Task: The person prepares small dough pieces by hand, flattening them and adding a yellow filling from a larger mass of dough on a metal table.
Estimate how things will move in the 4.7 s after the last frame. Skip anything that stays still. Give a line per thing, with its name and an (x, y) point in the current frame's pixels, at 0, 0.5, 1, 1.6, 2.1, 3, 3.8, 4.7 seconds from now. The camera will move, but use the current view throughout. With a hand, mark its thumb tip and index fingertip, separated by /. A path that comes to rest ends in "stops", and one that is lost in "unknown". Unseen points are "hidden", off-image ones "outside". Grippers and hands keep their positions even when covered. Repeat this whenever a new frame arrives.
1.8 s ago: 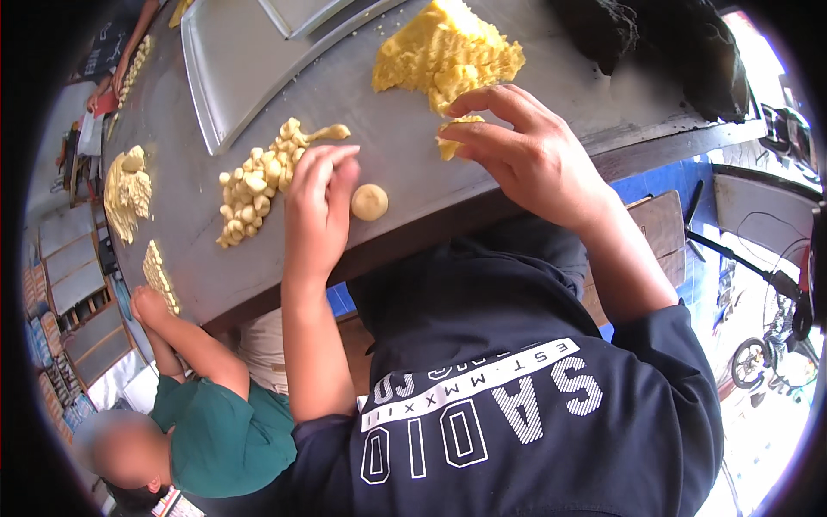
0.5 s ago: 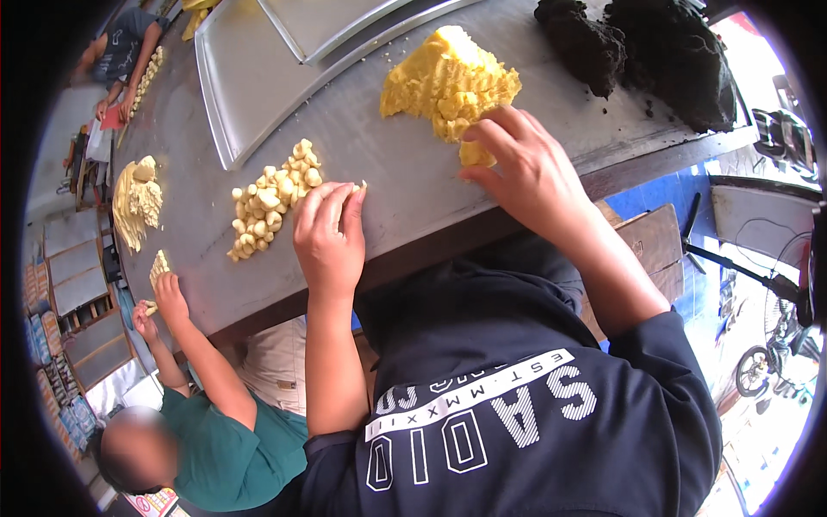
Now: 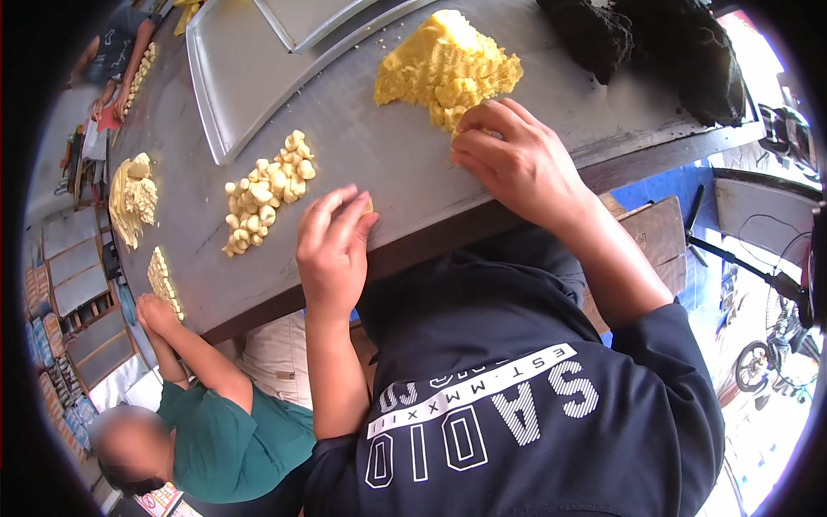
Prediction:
small pale dough piece: (368, 204) hidden hidden (360, 207) (368, 210) (360, 210) (387, 230) (349, 233)
small lump of yellow filling: (459, 137) hidden hidden (444, 167) (378, 207) (364, 208) (390, 230) hidden
left hand: (364, 218)/(359, 193) (380, 138)/(363, 149) (381, 119)/(383, 136) (347, 200)/(340, 196) (388, 200)/(375, 183) (363, 199)/(374, 198) (443, 248)/(402, 217) (392, 239)/(368, 237)
right hand: (465, 163)/(460, 148) (454, 162)/(457, 146) (451, 153)/(458, 146) (462, 184)/(451, 172) (395, 217)/(382, 194) (467, 140)/(456, 130) (414, 220)/(412, 198) (484, 126)/(470, 123)

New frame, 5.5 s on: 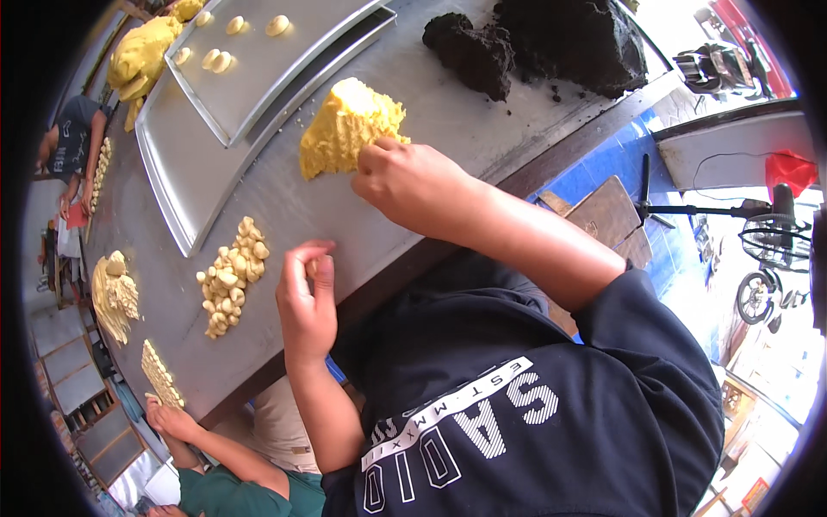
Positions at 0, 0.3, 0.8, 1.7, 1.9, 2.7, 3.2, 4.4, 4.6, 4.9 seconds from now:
small pale dough piece: (313, 269) (320, 258) (328, 278) (324, 282) (338, 272) hidden hidden hidden hidden hidden
small pale dough piece: hidden hidden hidden hidden hidden hidden hidden (284, 249) (260, 240) (224, 268)
left hand: (321, 259)/(319, 259) (322, 255)/(307, 224) (329, 280)/(309, 249) (321, 260)/(308, 265) (322, 237)/(314, 244) (249, 224)/(239, 219) (294, 258)/(273, 245) (295, 248)/(272, 242) (262, 245)/(254, 241) (219, 250)/(216, 244)
right hand: (379, 199)/(382, 191) (379, 186)/(372, 180) (387, 214)/(367, 192) (393, 200)/(384, 199) (396, 207)/(384, 209) (400, 211)/(388, 199) (385, 198)/(382, 192) (389, 204)/(380, 189) stops

